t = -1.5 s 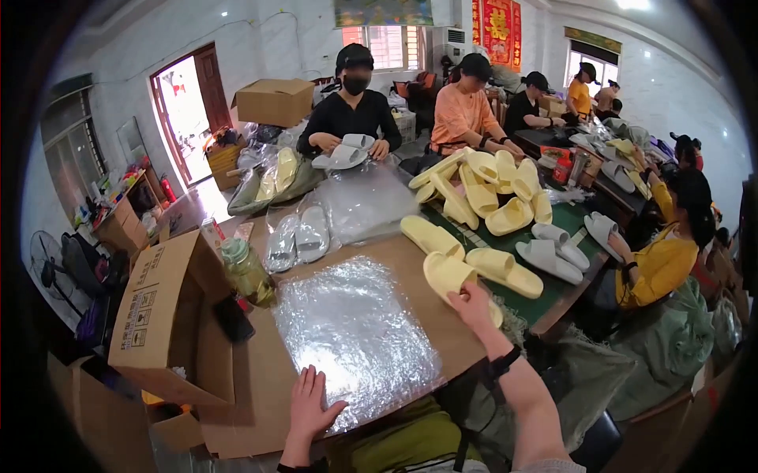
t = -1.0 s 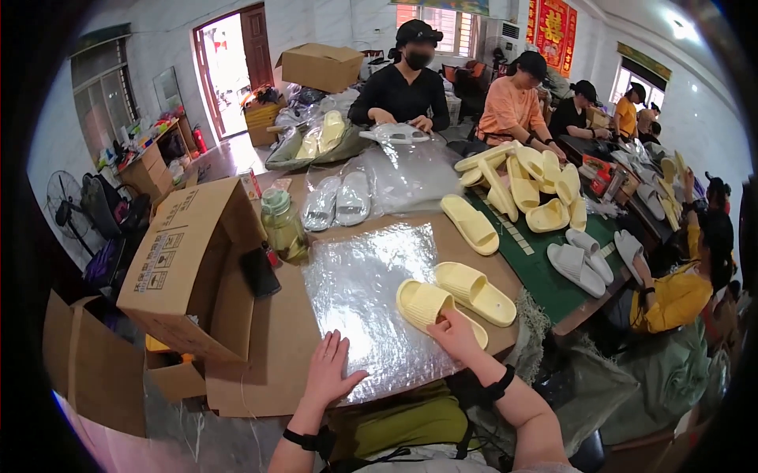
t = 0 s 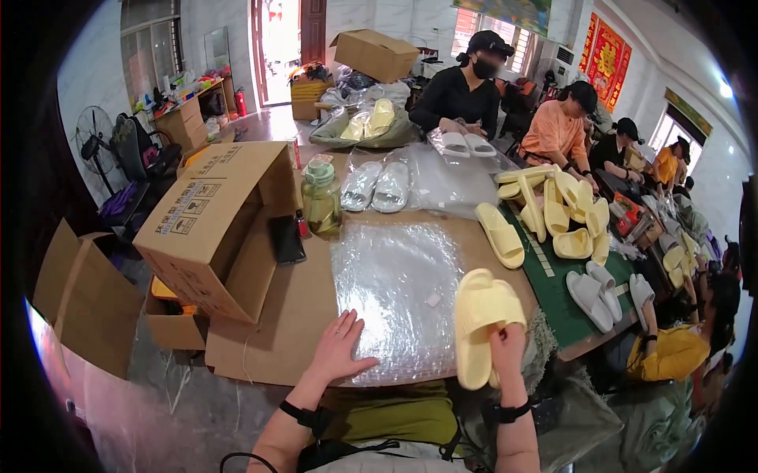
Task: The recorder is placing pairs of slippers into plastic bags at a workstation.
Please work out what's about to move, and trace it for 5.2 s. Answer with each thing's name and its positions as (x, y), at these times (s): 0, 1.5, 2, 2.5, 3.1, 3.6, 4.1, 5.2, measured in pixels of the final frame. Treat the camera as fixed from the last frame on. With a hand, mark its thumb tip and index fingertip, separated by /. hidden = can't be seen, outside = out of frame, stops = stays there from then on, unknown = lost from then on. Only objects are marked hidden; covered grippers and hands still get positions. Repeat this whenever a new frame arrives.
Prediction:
yellow slipper: (475, 328) (462, 392) (430, 385) (413, 357) (393, 297) (387, 301) (386, 300) (412, 330)
yellow slipper: (507, 313) (499, 357) (475, 361) (456, 342) (435, 293) (429, 298) (428, 290) (453, 321)
clear plastic bag: (397, 302) (398, 303) (402, 296) (405, 303) (404, 306) (403, 314) (402, 309) (429, 336)
left hand: (375, 360)/(360, 322) (382, 330)/(380, 329) (395, 340)/(395, 336) (413, 358)/(417, 352) (398, 369)/(403, 361) (362, 366)/(370, 338) (360, 362)/(364, 333) (369, 364)/(360, 334)
right hand: (494, 330)/(498, 334) (485, 387)/(490, 370) (448, 383)/(459, 381) (432, 355)/(443, 357) (412, 301)/(425, 289) (454, 415)/(448, 411) (400, 300)/(419, 299) (429, 326)/(439, 333)

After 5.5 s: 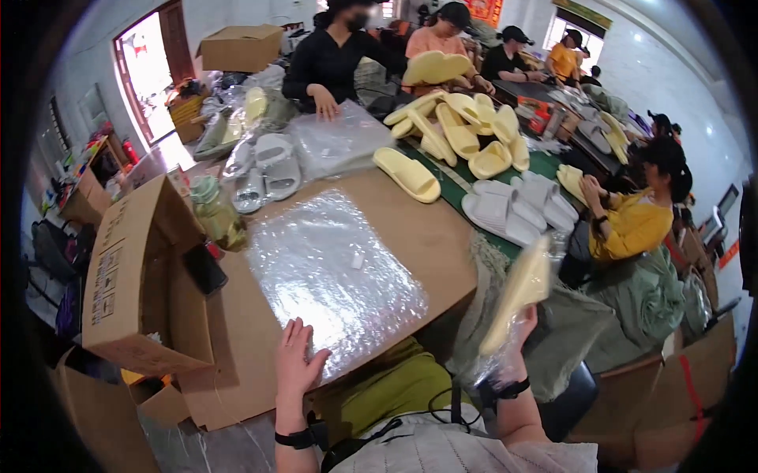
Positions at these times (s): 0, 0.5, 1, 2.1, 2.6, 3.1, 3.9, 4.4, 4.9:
yellow slipper: (516, 293) (525, 305) hidden hidden hidden (509, 338) stops
yellow slipper: (532, 284) (535, 311) hidden (528, 310) stops
clear plastic bag: (516, 305) (525, 308) hidden (517, 325) stops
pair of light grey slippers: (503, 213) (503, 213) (503, 213) (422, 274) (451, 279) (404, 376) (352, 319) (338, 280) (346, 282)
clear plastic bag: (334, 278) (334, 278) (334, 278) (334, 278) (307, 292) (313, 288) (312, 291) (326, 286) (338, 294)
left hand: (328, 353)/(310, 329) (327, 352)/(310, 329) (330, 350)/(313, 329) (345, 359)/(332, 329) (346, 346)/(342, 335) (340, 324)/(338, 318) (367, 342)/(370, 331) (364, 359)/(366, 351) (332, 346)/(315, 316)
right hand: (520, 302)/(514, 296) (538, 305)/(535, 306) (511, 219)/(519, 201) (427, 270)/(442, 270) (464, 279)/(464, 271) (430, 370)/(417, 351) (357, 319)/(368, 311) (335, 288)/(350, 283) (360, 322)/(361, 289)

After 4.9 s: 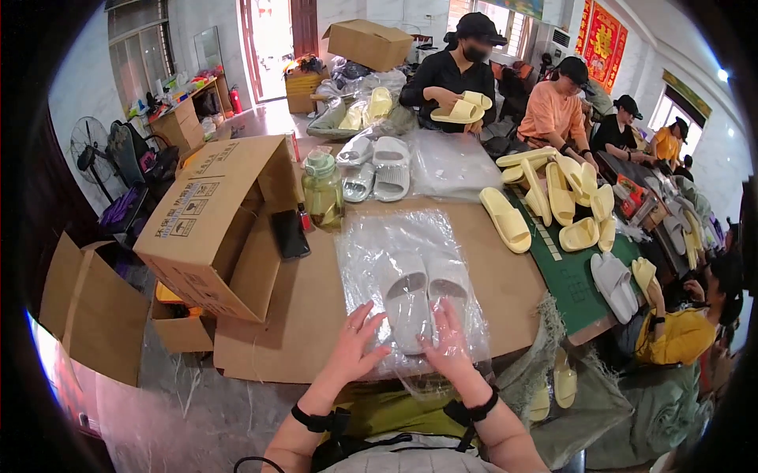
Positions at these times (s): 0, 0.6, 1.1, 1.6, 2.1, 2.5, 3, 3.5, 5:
pair of light grey slippers: (424, 297) (424, 302) (422, 302) (434, 304) (567, 345) (565, 393) (561, 386) stops
clear plastic bag: (417, 305) (416, 304) (418, 304) (433, 309) (561, 355) (565, 393) (561, 386) stops
light grey slipper: (611, 289) (611, 289) (611, 289) (611, 289) (611, 289) (611, 289) (611, 289) (569, 291) (488, 291)
light grey slipper: (623, 280) (623, 280) (623, 280) (623, 280) (623, 280) (623, 280) (623, 280) (623, 280) (524, 275)
left hand: (388, 349)/(385, 316) (382, 347)/(380, 324) (374, 345)/(377, 325) stops
right hand: (420, 337)/(434, 308) (437, 321)/(440, 322) (418, 299)/(436, 297) (434, 299)/(442, 303) (566, 360)/(562, 363) (565, 409)/(558, 408) (580, 326)/(591, 321) (538, 296)/(545, 296) (511, 294)/(518, 296)

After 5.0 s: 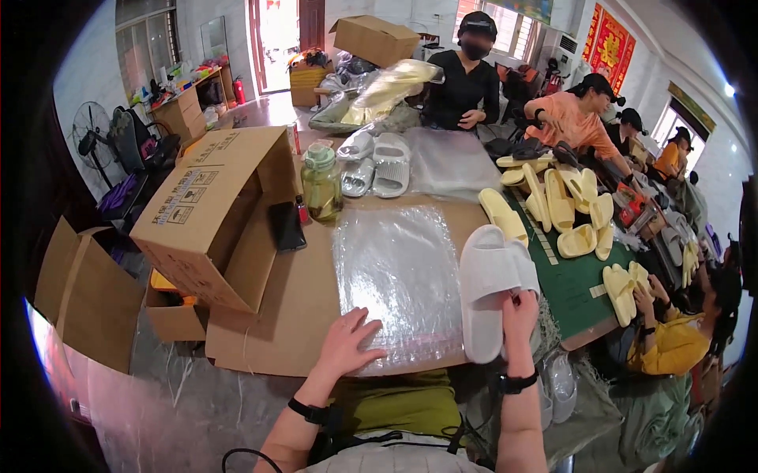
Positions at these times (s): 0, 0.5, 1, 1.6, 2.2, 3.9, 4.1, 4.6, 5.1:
light grey slipper: (484, 292) (481, 363) (429, 396) (424, 375) (393, 350) (386, 312) (388, 312) (396, 294) (392, 297)
light grey slipper: (521, 278) (516, 335) (464, 355) (469, 345) (436, 331) (431, 302) (434, 302) (443, 291) (437, 298)
clear plastic bag: (398, 287) (398, 287) (401, 283) (401, 288) (399, 285) (404, 298) stops
left hand: (381, 348)/(378, 325) (370, 325)/(371, 324) (366, 309)/(371, 316) (400, 337)/(407, 326) (394, 343)/(405, 331) (398, 368)/(412, 344) (363, 321)/(346, 290) (371, 336)/(359, 309) (378, 330)/(373, 302)
right hand: (506, 297)/(514, 300) (504, 362)/(509, 349) (459, 389)/(460, 369) (442, 365)/(451, 359) (415, 340)/(424, 335) (406, 317)/(414, 313) (411, 315)/(422, 315) (417, 298)/(430, 291) (453, 423)/(438, 414)

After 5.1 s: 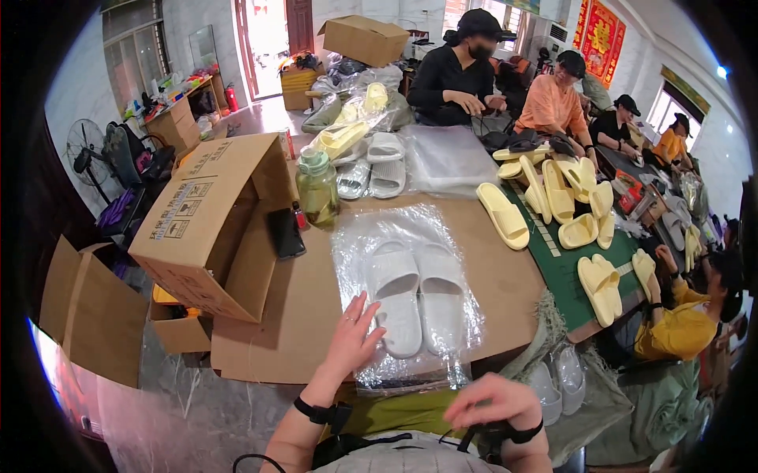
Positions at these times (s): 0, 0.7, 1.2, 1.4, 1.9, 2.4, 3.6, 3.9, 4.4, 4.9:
light grey slipper: (396, 298) (392, 290) (430, 305) (432, 303) (474, 316) (563, 388) hidden hidden hidden hidden
light grey slipper: (442, 297) (438, 285) (475, 300) (475, 298) (513, 316) (578, 390) hidden hidden hidden hidden
clear plastic bag: (411, 300) (412, 294) (447, 311) (449, 306) (486, 321) (564, 390) hidden hidden hidden hidden
yellow ribbed slipper: (596, 291) (596, 291) (596, 291) (596, 291) (596, 291) (596, 291) (596, 291) (570, 285) (485, 290) (491, 279)
yellow ribbed slipper: (609, 284) (609, 284) (609, 284) (609, 284) (609, 284) (609, 284) (609, 284) (609, 284) (609, 284) (533, 277)
right hand: (463, 423)/(448, 415) (413, 285)/(424, 286) (444, 307)/(462, 309) (449, 301)/(458, 305) (499, 321)/(501, 329) (569, 400)/(566, 405) (585, 309)/(603, 299) (559, 306)/(564, 300) (461, 320)/(463, 312) (495, 284)/(523, 272)

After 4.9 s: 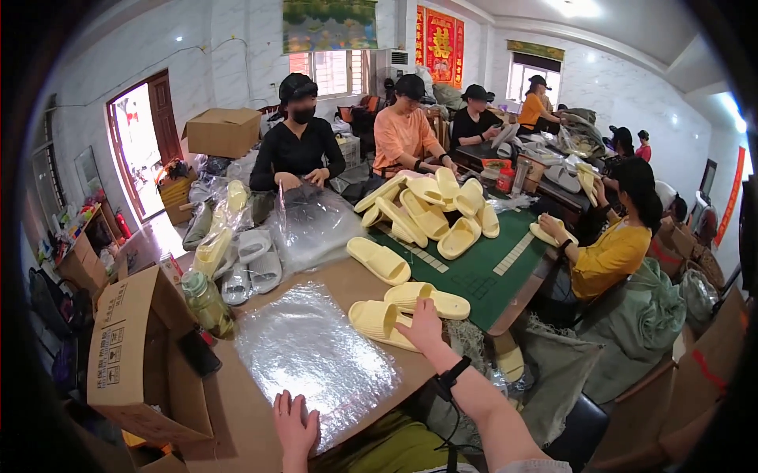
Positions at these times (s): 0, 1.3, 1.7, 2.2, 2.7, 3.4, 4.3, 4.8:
yellow ribbed slipper: (383, 324) (398, 315) (322, 398) (384, 360) (417, 380) (369, 441) (402, 424) (378, 450)
yellow ribbed slipper: (428, 300) (434, 296) (352, 367) (424, 338) (450, 345) (399, 392) (439, 374) (403, 405)
left hand: (316, 415)/(301, 400) (317, 415)/(303, 401) (319, 413)/(303, 395) (325, 413)/(310, 398) (318, 409)/(315, 409) (322, 399)/(321, 398) (347, 422)/(340, 414) (335, 410)/(332, 410)
right hand: (395, 324)/(415, 301) (418, 316)/(426, 321) (339, 385)/(349, 377) (400, 347)/(417, 350) (443, 369)/(442, 360) (401, 426)/(396, 411) (431, 407)/(430, 390) (408, 432)/(400, 416)

